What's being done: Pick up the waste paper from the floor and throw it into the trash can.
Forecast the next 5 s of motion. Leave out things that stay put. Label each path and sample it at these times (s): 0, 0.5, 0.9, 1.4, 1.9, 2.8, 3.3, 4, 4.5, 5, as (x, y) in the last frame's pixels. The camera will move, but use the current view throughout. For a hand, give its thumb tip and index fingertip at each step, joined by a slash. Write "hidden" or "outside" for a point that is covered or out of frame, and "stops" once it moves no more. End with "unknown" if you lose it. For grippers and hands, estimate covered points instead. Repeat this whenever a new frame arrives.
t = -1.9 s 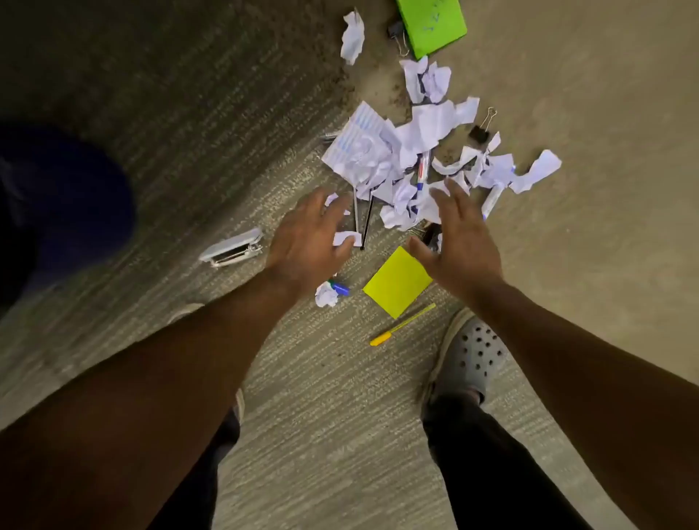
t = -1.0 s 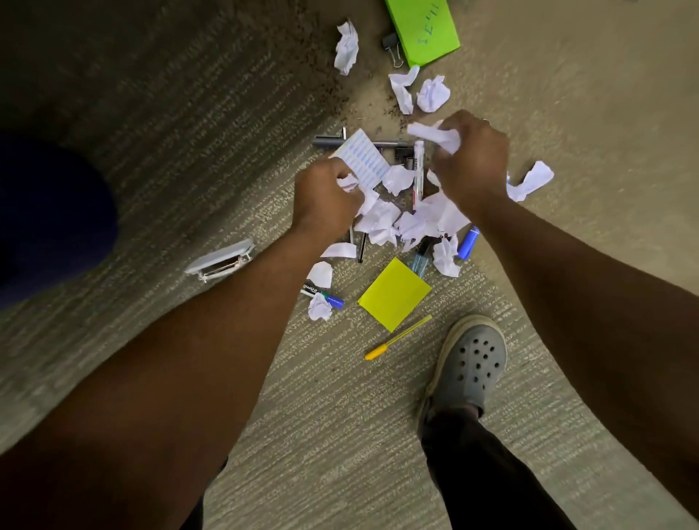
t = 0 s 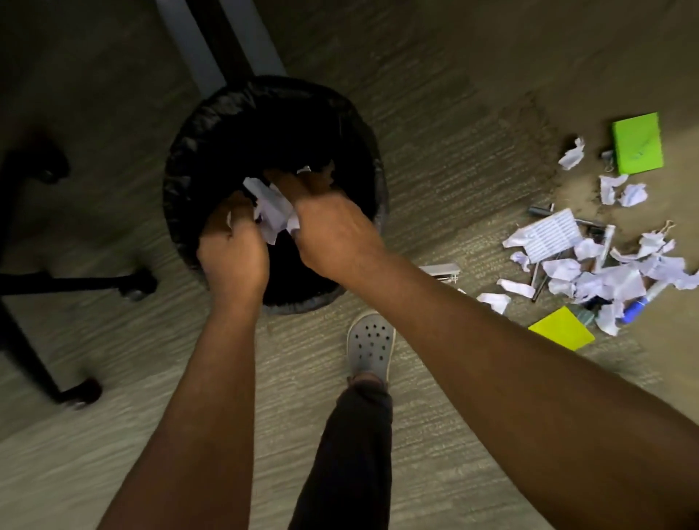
crumpled white paper scrap: (572, 154) (572, 154) (572, 154) (572, 154) (575, 186) (344, 212) hidden hidden hidden hidden
pair of crumpled white paper scraps: (623, 191) (623, 191) (623, 191) (623, 191) (627, 192) (407, 188) hidden hidden hidden hidden
left hand: (240, 205)/(261, 211) (326, 227)/(311, 205) (530, 254)/(529, 237) (573, 202)/(587, 168) (572, 181)/(575, 179) (330, 211)/(335, 193) (253, 224)/(242, 198) (584, 275)/(565, 249) (571, 277)/(587, 245) (567, 265)/(575, 264)
right hand: (284, 230)/(273, 172) (381, 236)/(384, 197) (582, 277)/(589, 255) (612, 204)/(632, 178) (629, 193)/(628, 184) (412, 197)/(395, 183) (290, 221)/(290, 166) (685, 229)/(677, 219) outside outside

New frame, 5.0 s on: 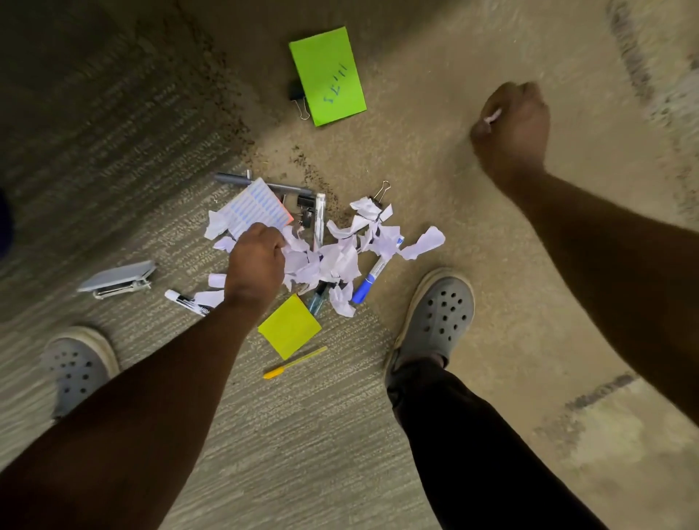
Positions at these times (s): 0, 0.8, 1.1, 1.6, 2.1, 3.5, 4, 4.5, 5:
bunch of white paper scraps: (291, 251) (307, 259) (268, 278) outside outside hidden hidden hidden hidden
bunch of torn white paper strips: (366, 227) (346, 245) (345, 258) outside outside hidden hidden hidden hidden
wad of white paper scraps: (216, 224) (216, 224) (216, 224) hidden hidden (230, 244) (202, 259) (168, 312) (240, 300)
small wad of white paper scraps: hidden (298, 209) (298, 209) (298, 209) (298, 209) (294, 208) (341, 211) (357, 243) (347, 268)
left hand: (268, 253)/(277, 250) (297, 264)/(301, 252) (266, 280)/(262, 275) outside outside (230, 251)/(222, 234) (198, 265)/(196, 267) (169, 317)/(173, 289) (251, 300)/(246, 297)
right hand: (492, 123)/(489, 115) (370, 241)/(357, 227) (371, 257)/(359, 240) outside outside (305, 208)/(300, 194) (356, 221)/(338, 195) (351, 241)/(366, 252) (300, 287)/(308, 279)

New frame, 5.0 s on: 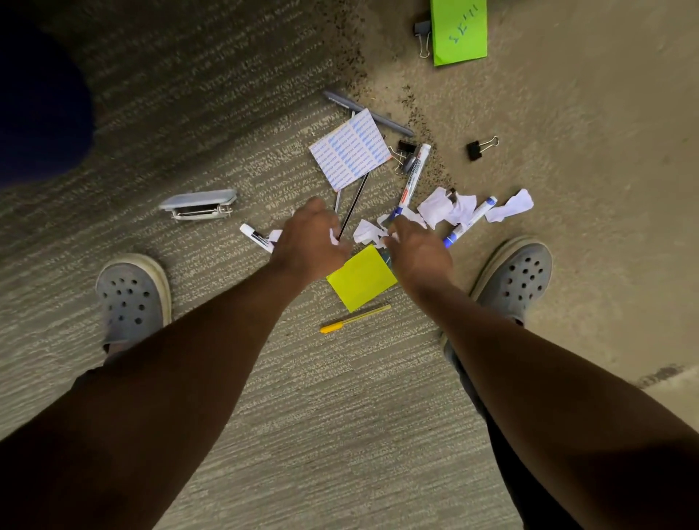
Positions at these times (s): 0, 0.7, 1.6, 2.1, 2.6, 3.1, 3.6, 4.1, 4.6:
wad of white paper scraps: (332, 236) (381, 230) hidden hidden hidden hidden hidden hidden hidden
small wad of white paper scraps: (436, 221) (415, 254) hidden hidden hidden hidden hidden hidden hidden
clump of torn white paper: (437, 208) (437, 208) (437, 208) (437, 208) (437, 208) (437, 208) (431, 214) (368, 212) (361, 215)
long torn white paper scrap: (511, 205) (511, 205) (511, 205) (511, 205) (511, 205) (491, 210) (496, 215) (438, 212) (399, 250)
left hand: (341, 239)/(334, 236) (365, 229)/(372, 218) unknown
right hand: (388, 234)/(394, 227) (417, 257)/(422, 260) unknown

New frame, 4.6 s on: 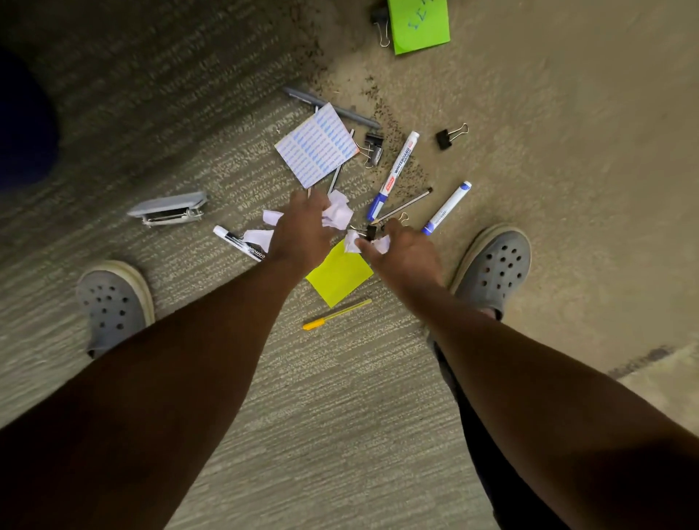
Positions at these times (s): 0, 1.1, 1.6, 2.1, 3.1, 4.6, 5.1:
clump of torn white paper: (336, 211) outside outside hidden hidden hidden hidden
long torn white paper scrap: (377, 244) outside hidden hidden hidden hidden hidden
flat white paper strip: (272, 217) (272, 217) (272, 217) (272, 217) (304, 229) hidden hidden
small white paper scrap: (258, 238) (258, 238) (258, 238) (258, 238) (227, 208) hidden hidden
left hand: (326, 227)/(325, 205) outside outside outside (225, 220)/(240, 211) unknown
right hand: (360, 236)/(383, 234) (1, 74)/(17, 139) unknown

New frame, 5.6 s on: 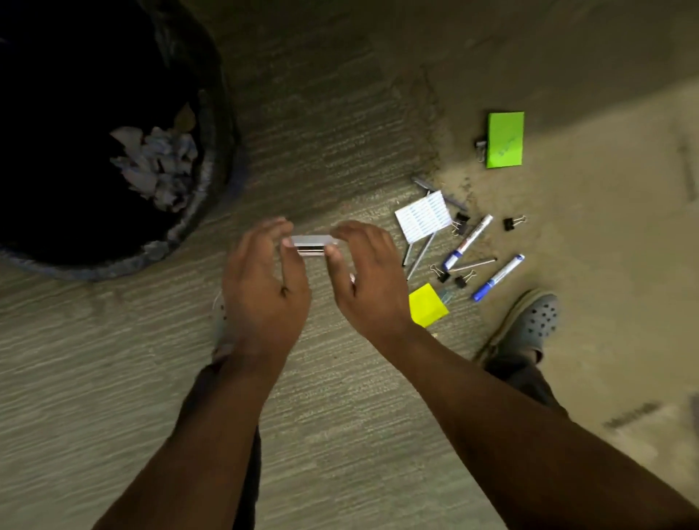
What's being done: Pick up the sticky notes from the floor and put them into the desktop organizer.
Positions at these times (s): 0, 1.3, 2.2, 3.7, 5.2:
yellow sticky note pad: (427, 305) (449, 254) (404, 210) hidden hidden
note pad with blue-printed white backing: (423, 216) (409, 221) (410, 180) hidden hidden

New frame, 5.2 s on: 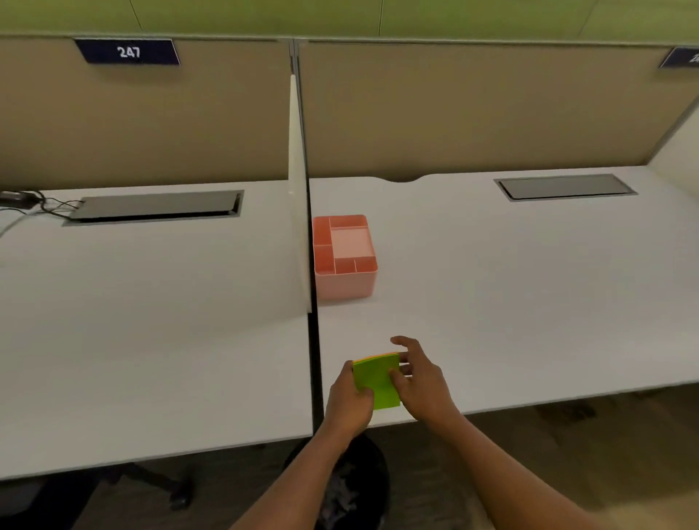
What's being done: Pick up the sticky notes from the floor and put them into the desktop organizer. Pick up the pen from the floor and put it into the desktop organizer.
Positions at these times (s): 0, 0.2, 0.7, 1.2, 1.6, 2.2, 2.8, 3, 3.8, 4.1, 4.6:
green sticky note pad: (378, 381) (377, 334) (365, 234) (333, 201) (326, 197) (317, 227) (316, 230) (316, 230) (316, 230) hidden hidden
yellow sticky note pad: (376, 356) (375, 307) hidden hidden hidden hidden (319, 231) (319, 231) (319, 231) hidden hidden
left hand: (363, 391)/(369, 368) (364, 341)/(366, 318) (344, 250)/(334, 237) (343, 268)/(331, 265) (345, 267)/(333, 265) (346, 266)/(334, 265) (360, 290)/(342, 274) (378, 323)/(359, 301) (538, 474)/(529, 449) outside outside
right hand: (393, 368)/(389, 340) (396, 321)/(390, 304) (385, 226)/(371, 223) (332, 208)/(333, 207) (322, 220)/(322, 210) (321, 242)/(321, 221) (377, 284)/(383, 264) (411, 327)/(420, 307) (617, 504)/(618, 488) outside outside

